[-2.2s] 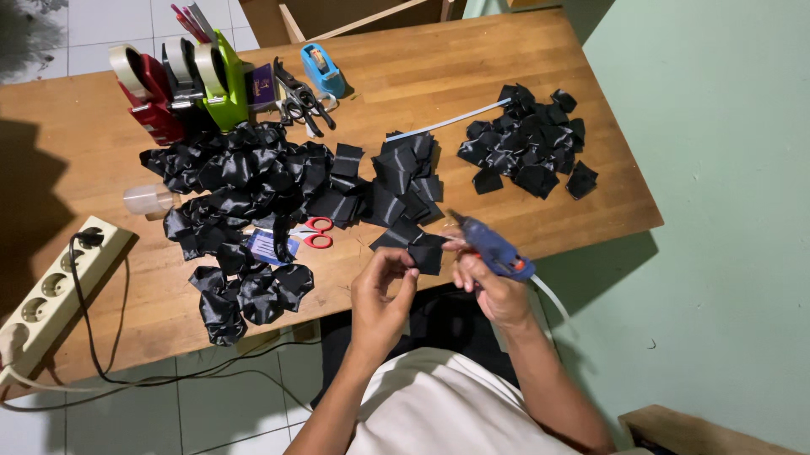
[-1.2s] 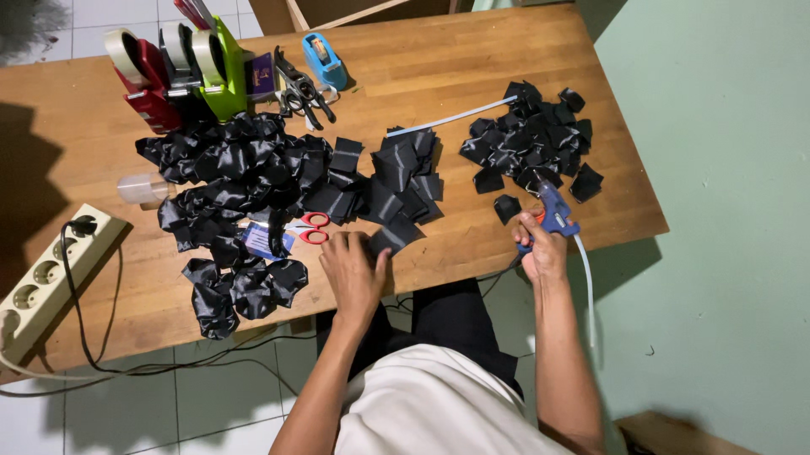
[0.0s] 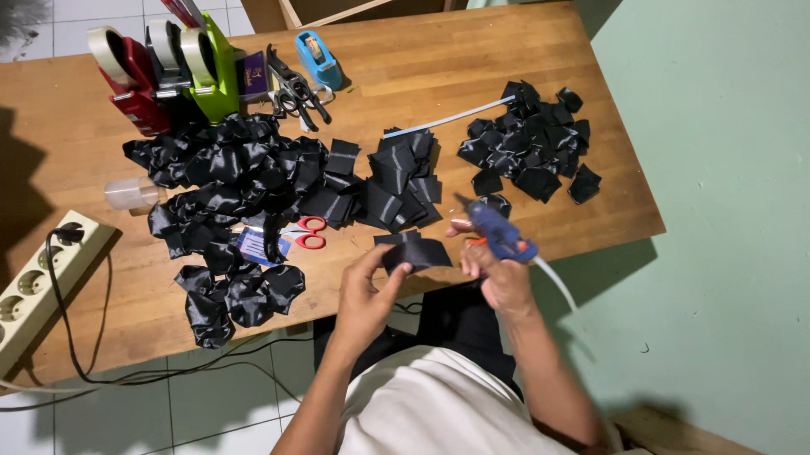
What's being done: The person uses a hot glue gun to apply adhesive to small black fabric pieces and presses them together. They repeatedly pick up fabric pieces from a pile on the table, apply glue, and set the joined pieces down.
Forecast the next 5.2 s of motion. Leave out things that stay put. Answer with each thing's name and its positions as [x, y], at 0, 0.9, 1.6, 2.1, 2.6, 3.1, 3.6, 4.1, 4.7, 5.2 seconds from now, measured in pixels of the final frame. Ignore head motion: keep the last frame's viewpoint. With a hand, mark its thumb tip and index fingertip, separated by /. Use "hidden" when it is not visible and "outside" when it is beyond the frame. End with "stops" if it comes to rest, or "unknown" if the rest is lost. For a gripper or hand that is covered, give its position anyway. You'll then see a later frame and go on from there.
blue hot glue gun: [497, 231] [481, 221] [480, 231] [471, 236] [459, 245] [451, 248] [450, 251] [464, 252] [445, 281] [458, 261]
black fabric piece: [416, 254] [442, 256] [440, 267] [430, 276] [406, 282] [403, 282] [402, 277] [379, 266] [367, 270] [382, 274]
right hand: [469, 241]/[460, 219] [455, 238]/[451, 238] [455, 246]/[454, 235] [447, 251]/[445, 241] [431, 258]/[429, 246] [426, 263]/[425, 251] [425, 265]/[424, 258] [439, 260]/[429, 254] [431, 287]/[442, 288] [437, 273]/[428, 267]

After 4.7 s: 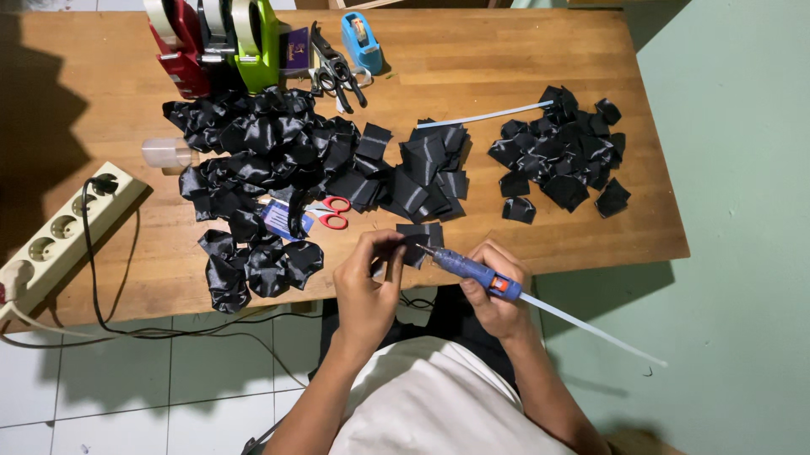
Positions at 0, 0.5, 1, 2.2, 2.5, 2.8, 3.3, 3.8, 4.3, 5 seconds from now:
blue hot glue gun: [476, 273] [488, 256] [491, 259] [496, 271] [491, 260] [489, 263] stops
black fabric piece: [400, 253] [414, 259] [429, 271] [433, 279] [434, 280] [438, 292] [438, 292] [440, 301] [438, 301] [442, 308]
left hand: [398, 249]/[400, 240] [412, 253]/[411, 248] [439, 264]/[445, 259] [444, 273]/[445, 272] [441, 274]/[442, 275] [442, 272]/[443, 272] [446, 277]/[443, 275] [435, 280]/[441, 280] [442, 284]/[443, 282] [436, 280]/[442, 287]
right hand: [462, 276]/[470, 280] [467, 264]/[457, 258] [454, 266]/[456, 256] [463, 273]/[457, 271] [457, 265]/[456, 264] [455, 266]/[458, 269] [452, 267]/[456, 273] stops

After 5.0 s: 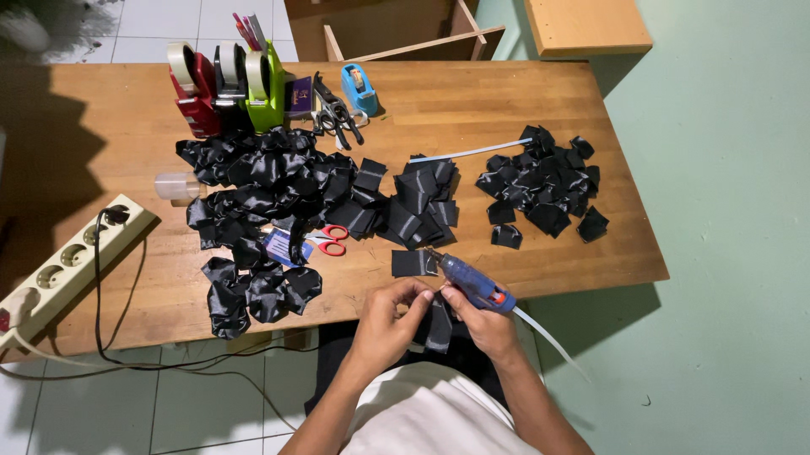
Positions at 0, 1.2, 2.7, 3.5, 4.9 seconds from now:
black fabric piece: [435, 324] [436, 309] [436, 309] [438, 317] [419, 287]
left hand: [430, 296]/[435, 302] [405, 277]/[417, 291] [407, 286]/[414, 295] [443, 299]/[440, 296] [404, 274]/[409, 267]
right hand: [444, 289]/[448, 295] [454, 282]/[456, 281] [457, 282]/[454, 279] [451, 286]/[450, 287] [471, 297]/[471, 299]

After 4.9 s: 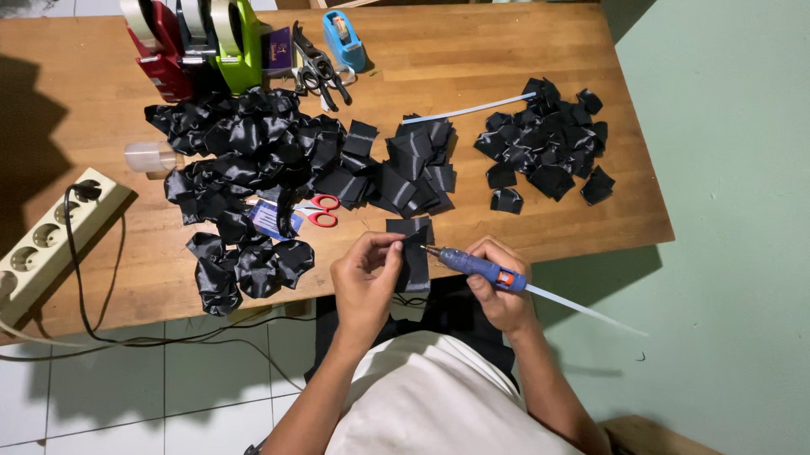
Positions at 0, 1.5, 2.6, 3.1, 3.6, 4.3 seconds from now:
blue hot glue gun: [482, 268] [486, 252] [491, 263] [474, 249] stops
black fabric piece: [413, 260] [438, 286] [437, 288] [436, 284] [435, 285] [444, 287]
left hand: [396, 248]/[402, 239] [432, 267]/[441, 258] [430, 265]/[438, 271] [430, 262]/[429, 253] [431, 258]/[434, 264] [430, 259]/[426, 269]
right hand: [468, 272]/[469, 272] [446, 253]/[447, 246] [453, 262]/[447, 264] [439, 257]/[445, 259] [437, 261]/[439, 250] [445, 258]/[448, 236]

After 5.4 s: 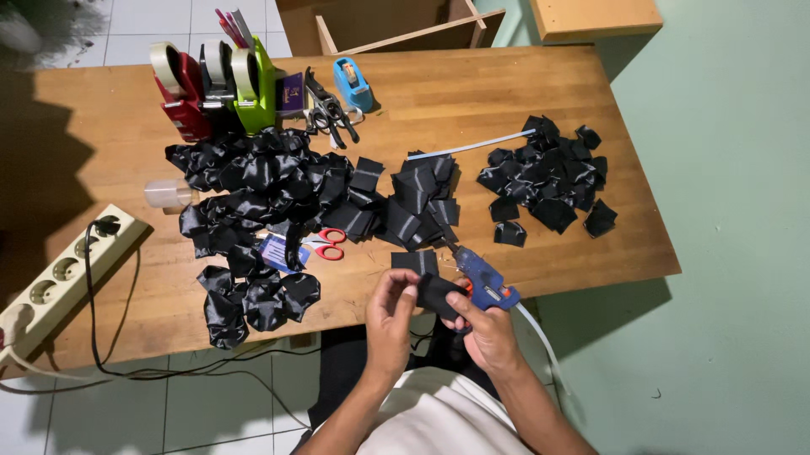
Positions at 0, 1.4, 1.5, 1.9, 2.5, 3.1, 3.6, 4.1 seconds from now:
blue hot glue gun: [483, 278] [479, 286] [480, 284] [480, 280] [484, 276] [473, 291] [471, 283] [478, 278]
black fabric piece: [439, 297] [433, 304] [434, 301] [435, 296] [421, 263] [406, 243] [400, 243] [425, 260]
left hand: [410, 288]/[417, 284] [415, 280]/[418, 284] [401, 274]/[413, 284] [414, 282]/[414, 290] [416, 274]/[418, 277] [398, 260]/[398, 265] [394, 256]/[395, 259] [427, 276]/[430, 271]
right hand: [450, 295]/[456, 287] [446, 303]/[453, 292] [449, 299]/[454, 286] [448, 292]/[455, 279] [461, 279]/[453, 283] [456, 289]/[464, 302] [455, 291]/[452, 290] [439, 278]/[441, 270]

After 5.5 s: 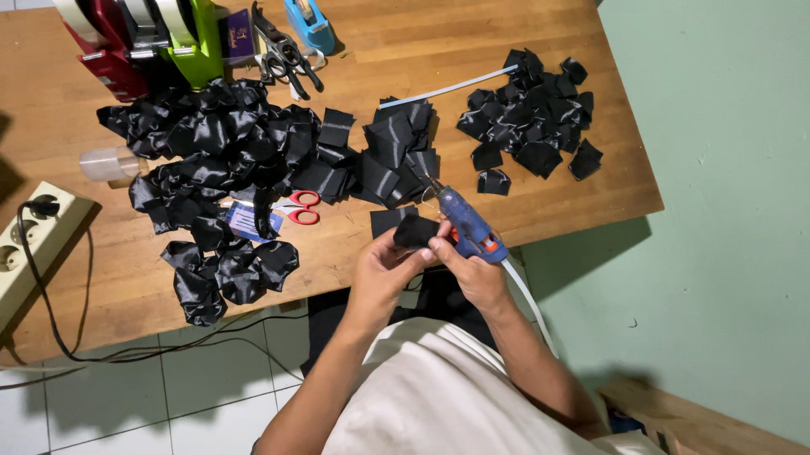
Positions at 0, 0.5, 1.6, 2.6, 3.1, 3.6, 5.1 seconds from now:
blue hot glue gun: [470, 225] [478, 215] [461, 246] [474, 245] [488, 256] [477, 244] [477, 229]
black fabric piece: [416, 233] [424, 230] [403, 223] [418, 226] [403, 223] [407, 226] [422, 230]
left hand: [438, 250]/[434, 232] [431, 249]/[427, 243] [387, 230]/[396, 216] [413, 238]/[417, 232] [393, 237]/[402, 224] [388, 238]/[402, 222] [421, 246]/[408, 231]
right hand: [435, 238]/[442, 234] [441, 227]/[445, 222] [437, 248]/[460, 256] [433, 247]/[438, 238] [473, 261]/[473, 254] [463, 251]/[465, 246] [438, 241]/[443, 234]

